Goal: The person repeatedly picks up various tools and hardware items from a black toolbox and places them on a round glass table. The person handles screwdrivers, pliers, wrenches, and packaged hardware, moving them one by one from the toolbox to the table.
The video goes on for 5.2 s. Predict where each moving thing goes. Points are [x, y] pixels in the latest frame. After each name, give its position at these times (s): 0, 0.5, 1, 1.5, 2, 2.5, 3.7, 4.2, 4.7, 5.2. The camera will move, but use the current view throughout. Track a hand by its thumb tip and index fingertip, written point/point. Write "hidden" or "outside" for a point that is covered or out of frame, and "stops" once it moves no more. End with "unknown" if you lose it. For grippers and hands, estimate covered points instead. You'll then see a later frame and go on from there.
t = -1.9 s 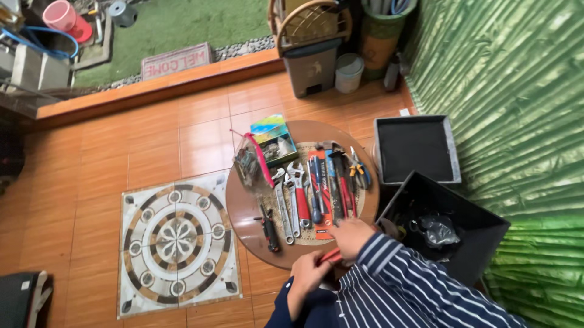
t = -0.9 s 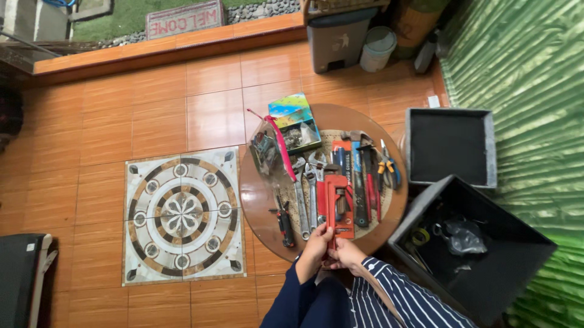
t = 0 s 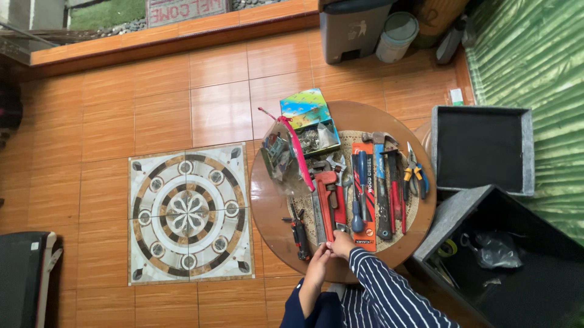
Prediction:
clear plastic bag of black parts: [497, 250] [497, 250] [497, 250] [497, 250] [492, 238] [518, 249] [392, 234] [312, 218] [250, 206] [261, 197]
left hand: [328, 247]/[328, 238] [357, 248]/[356, 239] [448, 273]/[457, 267] [465, 288]/[482, 280] [468, 288]/[482, 279] [467, 273]/[471, 264] [374, 261]/[360, 231] [308, 239]/[302, 222] [255, 216]/[246, 213] [264, 224]/[254, 219]
right hand: [324, 240]/[325, 238] [351, 264]/[348, 259] [461, 274]/[453, 277] [494, 254]/[506, 259] [492, 237]/[500, 239] [521, 261]/[524, 251] [412, 254]/[411, 230] [333, 219]/[343, 199] [324, 256]/[324, 252] [349, 265]/[348, 264]

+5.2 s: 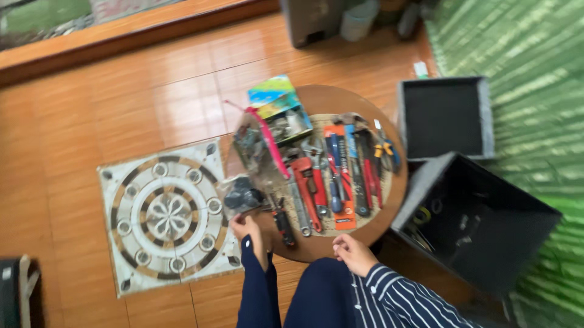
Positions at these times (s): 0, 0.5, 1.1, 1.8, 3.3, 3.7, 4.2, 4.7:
metal file with red and black handle: hidden hidden hidden hidden [485, 221] [468, 220] [369, 209] [353, 199]
left hand: [250, 218]/[240, 215] [398, 234]/[404, 223] [437, 251]/[445, 238] [438, 246]/[450, 235] [451, 261]/[456, 245] [461, 262]/[458, 247] [379, 234]/[377, 226] [350, 246]/[350, 241]
right hand: [336, 247]/[335, 246] [412, 242]/[408, 242] [435, 215]/[433, 214] [413, 205]/[420, 204] [472, 218]/[482, 227] [456, 219]/[466, 229] [380, 250]/[379, 245] [359, 228]/[358, 224]

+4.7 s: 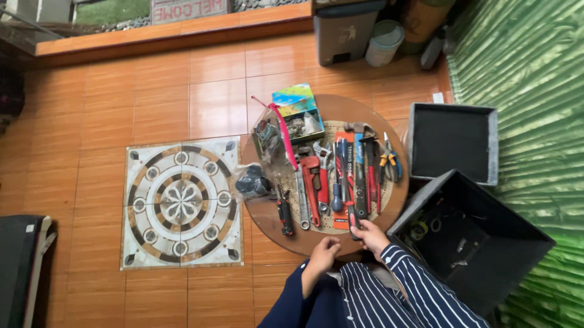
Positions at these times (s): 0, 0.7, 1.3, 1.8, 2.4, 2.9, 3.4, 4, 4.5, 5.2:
metal file with red and black handle: [349, 200] [345, 186] [349, 176] stops
screwdriver with black and orange handle: hidden hidden hidden hidden hidden hidden hidden hidden [448, 226] [341, 208]
left hand: [341, 243]/[341, 239] [315, 263]/[318, 259] [319, 266]/[321, 262] [328, 261]/[330, 257] [402, 246]/[404, 240] [416, 253]/[426, 242] [416, 253]/[428, 241] [416, 254]/[427, 242] [422, 251]/[422, 240] [334, 227]/[332, 219]
right hand: [352, 227]/[352, 225] [344, 214]/[349, 213] [346, 215]/[356, 212] [347, 226]/[352, 220] [436, 245]/[438, 244] [440, 230]/[445, 225] [423, 214]/[432, 206] [418, 211]/[426, 206] [468, 233]/[472, 225] [344, 224]/[345, 219]

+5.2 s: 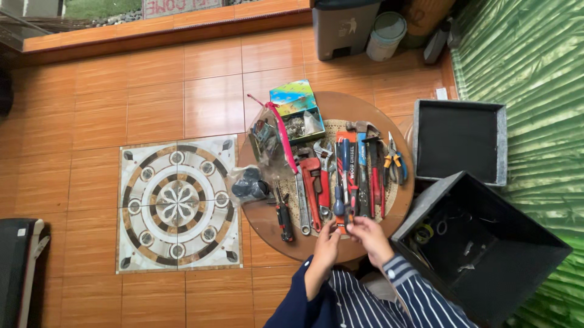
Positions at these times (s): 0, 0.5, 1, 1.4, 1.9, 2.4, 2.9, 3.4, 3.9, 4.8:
screwdriver with black and orange handle: [346, 210] [343, 186] stops
wooden-handled paintbrush: [428, 254] [428, 254] [428, 254] [428, 254] [416, 253] [448, 244] [426, 214] [375, 210] [361, 218] [358, 209]
thin white stick: hidden hidden hidden hidden hidden hidden [431, 190] [380, 205] [360, 214] [299, 237]
left hand: [338, 230]/[336, 221] [319, 248]/[320, 242] [373, 246]/[375, 239] [410, 251]/[405, 230] [416, 258]/[409, 229] [410, 249]/[401, 222] [412, 235]/[418, 227] [376, 228]/[377, 224] [356, 227]/[357, 226] [303, 244]/[304, 239]
right hand: [349, 227]/[349, 221] [341, 197]/[351, 190] [400, 228]/[403, 225] [445, 250]/[447, 247] [412, 260]/[414, 260] [453, 265]/[452, 270] [427, 239]/[420, 239] [380, 237]/[370, 235] [362, 248]/[357, 234] [358, 229]/[353, 215]

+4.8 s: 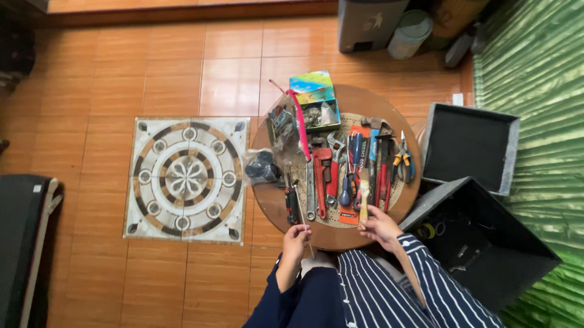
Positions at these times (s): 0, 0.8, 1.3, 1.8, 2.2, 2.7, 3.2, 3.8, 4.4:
wooden-handled paintbrush: [364, 200] [331, 235] [334, 226] stops
thin white stick: [304, 221] [305, 226] [313, 225] [300, 189] [309, 190] [303, 181] hidden hidden hidden
left hand: [307, 229]/[308, 224] [313, 247]/[312, 242] [318, 235]/[315, 228] [301, 227]/[302, 223] [280, 244]/[282, 239] [278, 249]/[281, 244] [342, 233]/[344, 231] [403, 233]/[401, 221] [414, 235]/[410, 224]
right hand: [362, 220]/[359, 206] [351, 235]/[342, 232] [323, 244]/[322, 242] [308, 214]/[309, 211] [300, 208]/[301, 205] [295, 197]/[301, 196] [386, 235]/[389, 236] [421, 228]/[422, 223] [433, 213]/[437, 199]

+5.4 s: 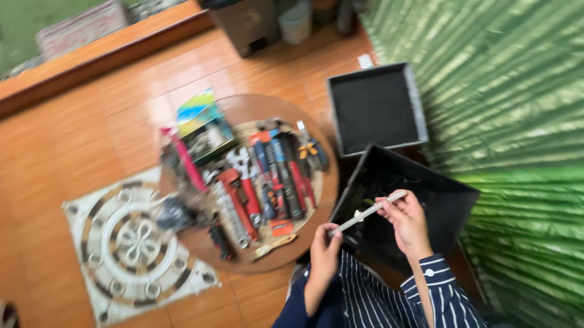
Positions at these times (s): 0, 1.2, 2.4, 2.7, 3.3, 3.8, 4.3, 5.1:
flat silver metal strip: [367, 213] [217, 221] [229, 217] stops
yellow tape roll: [372, 206] [372, 206] [372, 206] [372, 206] [393, 217] [417, 209] stops
silver open-end wrench: hidden hidden hidden hidden hidden hidden [379, 212] [254, 194]
left hand: [340, 234]/[336, 226] [221, 288]/[219, 279] [345, 252]/[347, 237] [348, 246]/[352, 231] [349, 246]/[350, 232] [349, 250]/[350, 236] [356, 244]/[354, 230] [272, 234]/[266, 218]
right hand: [387, 201]/[391, 197] [225, 239]/[228, 233] [406, 221]/[403, 220] [372, 217]/[370, 215] [363, 209]/[367, 204] [358, 211]/[359, 209] [373, 221]/[376, 219] [273, 244]/[273, 237]

